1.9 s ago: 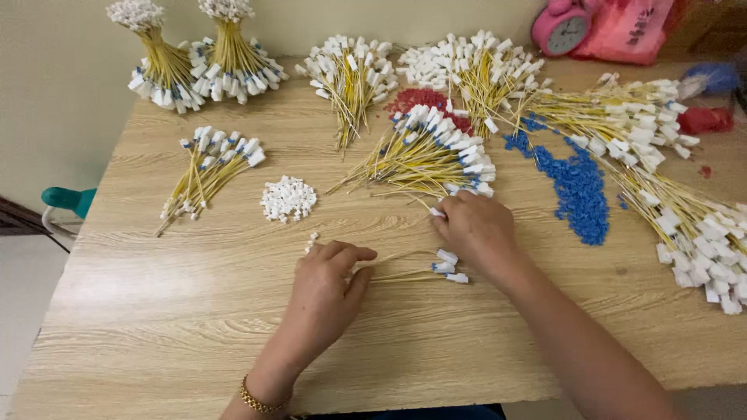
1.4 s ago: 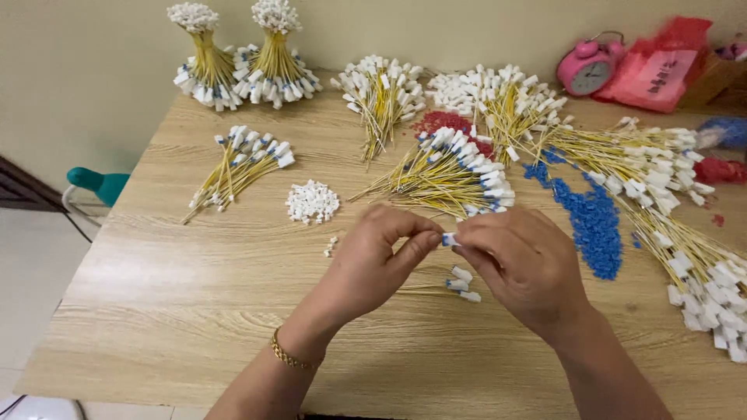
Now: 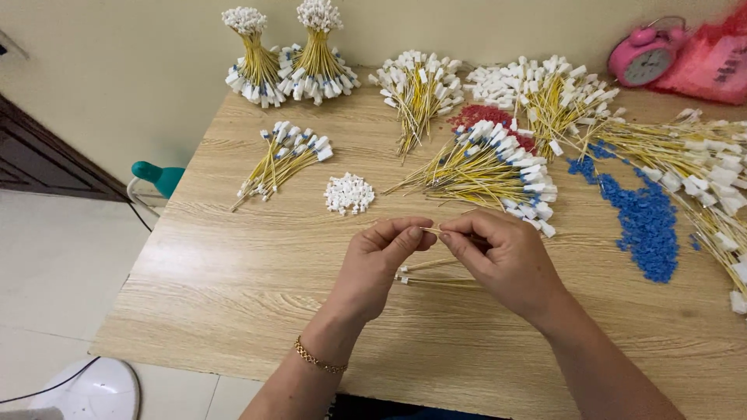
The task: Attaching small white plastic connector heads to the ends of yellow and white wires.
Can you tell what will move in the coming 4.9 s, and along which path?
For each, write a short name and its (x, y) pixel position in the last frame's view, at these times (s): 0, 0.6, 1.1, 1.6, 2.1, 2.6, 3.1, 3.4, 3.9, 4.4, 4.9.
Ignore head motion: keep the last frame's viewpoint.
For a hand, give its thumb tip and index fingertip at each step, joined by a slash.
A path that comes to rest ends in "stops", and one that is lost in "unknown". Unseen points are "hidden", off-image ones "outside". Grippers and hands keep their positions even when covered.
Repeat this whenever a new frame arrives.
yellow and white wire with white-blue plug: (446, 232) (447, 235) (443, 235) (452, 224) (455, 224) (459, 222) (456, 227) (454, 227) (458, 227) (460, 230) (464, 232)
small white connector head: hidden hidden hidden (360, 230) (395, 224) (433, 217) (438, 222) stops
left hand: (416, 231)/(427, 225) (419, 233)/(429, 227) (418, 238)/(421, 238) (374, 241)/(362, 228) (361, 214)/(356, 215) (423, 213)/(433, 210) (431, 222)/(439, 223) (428, 221)/(435, 227) (423, 221)/(433, 216) (424, 222)/(434, 217) (428, 225)/(436, 220)
right hand: (446, 237)/(446, 232) (448, 240)/(445, 239) (443, 241)/(439, 237) (449, 227)/(450, 232) (449, 228)/(449, 232) (460, 222)/(460, 230) (453, 226)/(455, 230) (451, 227)/(452, 230) (458, 227)/(459, 230) stops

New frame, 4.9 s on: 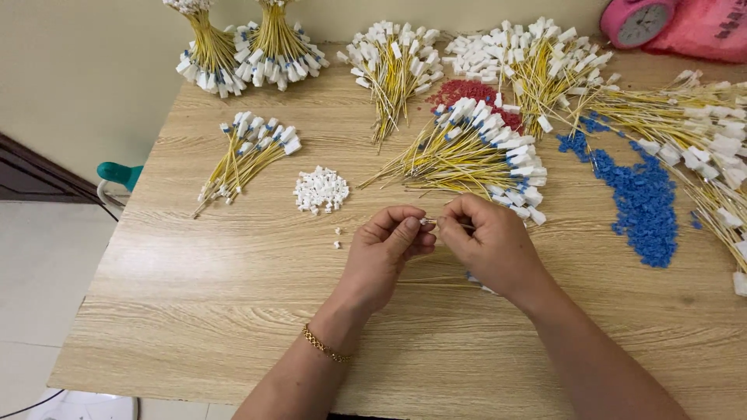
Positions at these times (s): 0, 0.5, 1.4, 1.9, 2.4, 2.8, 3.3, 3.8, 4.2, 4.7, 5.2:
yellow and white wire with white-blue plug: (453, 224) (452, 226) (437, 251) stops
yellow and white wire with white-blue plug: hidden hidden hidden hidden (488, 183) (466, 226) (438, 226) (428, 227) stops
small white connector head: (423, 222) (424, 223) hidden hidden hidden hidden (390, 268) stops
left hand: (412, 221)/(420, 215) (416, 224)/(425, 220) (400, 255)/(402, 247) (430, 261)/(429, 252) (443, 259)/(443, 241) (475, 235)/(475, 204) (396, 235)/(399, 236) (398, 235)/(408, 227) stops
right hand: (444, 222)/(449, 225) (440, 227)/(444, 230) (519, 210)/(528, 203) (511, 210)/(514, 203) (519, 206)/(523, 203) (501, 240)/(511, 218) (506, 232)/(512, 208) (428, 231)/(429, 229) (429, 231)/(428, 233) (426, 234)/(427, 238) (424, 236)/(424, 237)

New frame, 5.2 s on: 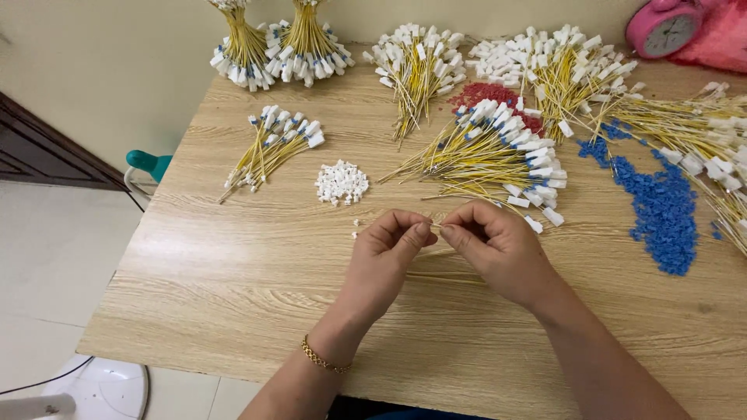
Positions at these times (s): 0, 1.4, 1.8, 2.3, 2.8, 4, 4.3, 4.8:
yellow and white wire with white-blue plug: (447, 226) (463, 224) (459, 227) (460, 231) (464, 235) (461, 237) (446, 242) (446, 242)
small white connector head: (356, 222) hidden (438, 224) (438, 227) (439, 229) (441, 232) (405, 248) (405, 248)
left hand: (423, 227)/(429, 227) (393, 217)/(393, 214) (429, 227)/(437, 219) (431, 229)/(439, 220) (432, 230)/(438, 222) (437, 233)/(443, 228) (412, 231)/(414, 226) (425, 247)/(428, 234)
right hand: (447, 232)/(446, 232) (459, 230)/(460, 235) (462, 230)/(464, 236) (459, 232)/(461, 234) (457, 237)/(465, 234) (456, 235)/(456, 234) (532, 205)/(532, 200) (519, 237)/(539, 229)

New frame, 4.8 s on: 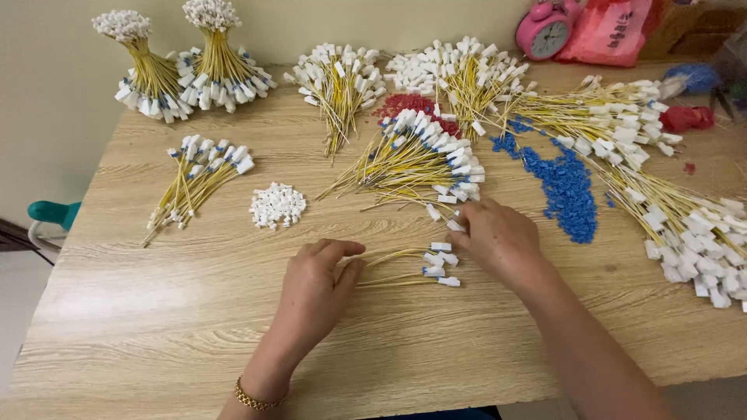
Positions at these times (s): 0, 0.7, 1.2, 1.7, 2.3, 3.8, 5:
yellow and white wire with white-blue plug: (425, 203) (394, 256) (385, 260) (380, 265) (376, 249) (386, 244) (385, 247)
small white connector head: (291, 263) (291, 263) (291, 263) (291, 263) hidden hidden (360, 248)
left hand: (358, 263)/(359, 250) (393, 257)/(394, 254) (384, 262)/(376, 245) (387, 267)/(392, 272) (355, 257)/(359, 255) (291, 267)/(283, 256) (354, 253)/(358, 243)
right hand: (448, 238)/(465, 227) (424, 253)/(428, 242) (420, 258)/(419, 245) (413, 262)/(416, 251) (374, 262)/(373, 243) (378, 248)/(381, 248) (378, 250)/(381, 251)

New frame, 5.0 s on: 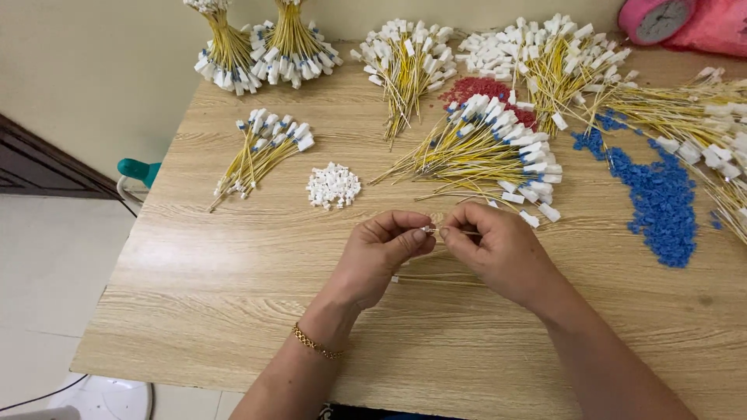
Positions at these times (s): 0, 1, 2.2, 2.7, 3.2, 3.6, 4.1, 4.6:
yellow and white wire with white-blue plug: (455, 231) (461, 234) (462, 235) (459, 235) (456, 247) (456, 247) hidden hidden
yellow and white wire with white-blue plug: hidden hidden hidden hidden hidden (484, 195) (514, 178) (467, 230)
left hand: (419, 234)/(424, 225) (422, 235)/(427, 226) (424, 234)/(430, 226) (427, 234)/(432, 227) (417, 244)/(423, 237) (420, 260)/(424, 253) (424, 233)/(424, 205) (444, 239)/(446, 238)
right hand: (446, 234)/(449, 236) (448, 234)/(450, 236) (448, 235)/(451, 236) (444, 232)/(445, 232) (498, 201)/(502, 201) (509, 225)/(523, 216) (559, 193)/(579, 182) (507, 241)/(513, 226)

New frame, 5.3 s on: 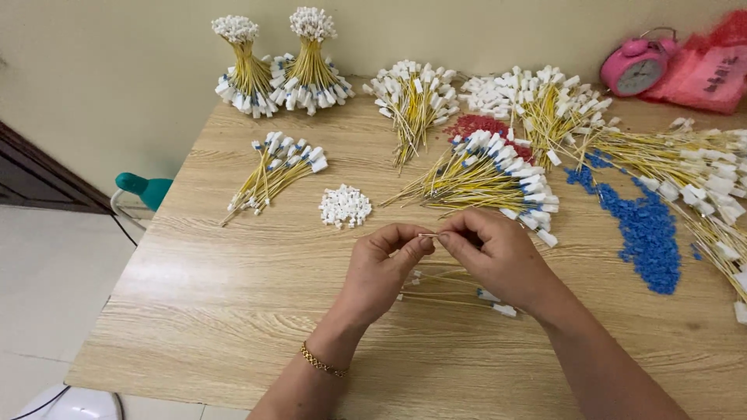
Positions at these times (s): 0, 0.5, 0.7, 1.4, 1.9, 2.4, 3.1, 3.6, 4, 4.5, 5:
yellow and white wire with white-blue plug: (444, 236) (445, 235) (444, 236) (445, 240) (445, 235) (452, 238) (446, 240) (449, 243) stops
left hand: (427, 241)/(431, 238) (423, 239)/(427, 233) (420, 237)/(425, 234) (418, 238)/(423, 240) (419, 237)/(416, 229) (360, 224)/(347, 220) (408, 239)/(407, 236) (414, 239)/(428, 237) (417, 241)/(431, 239) (420, 245)/(432, 241) (423, 246)/(431, 243)

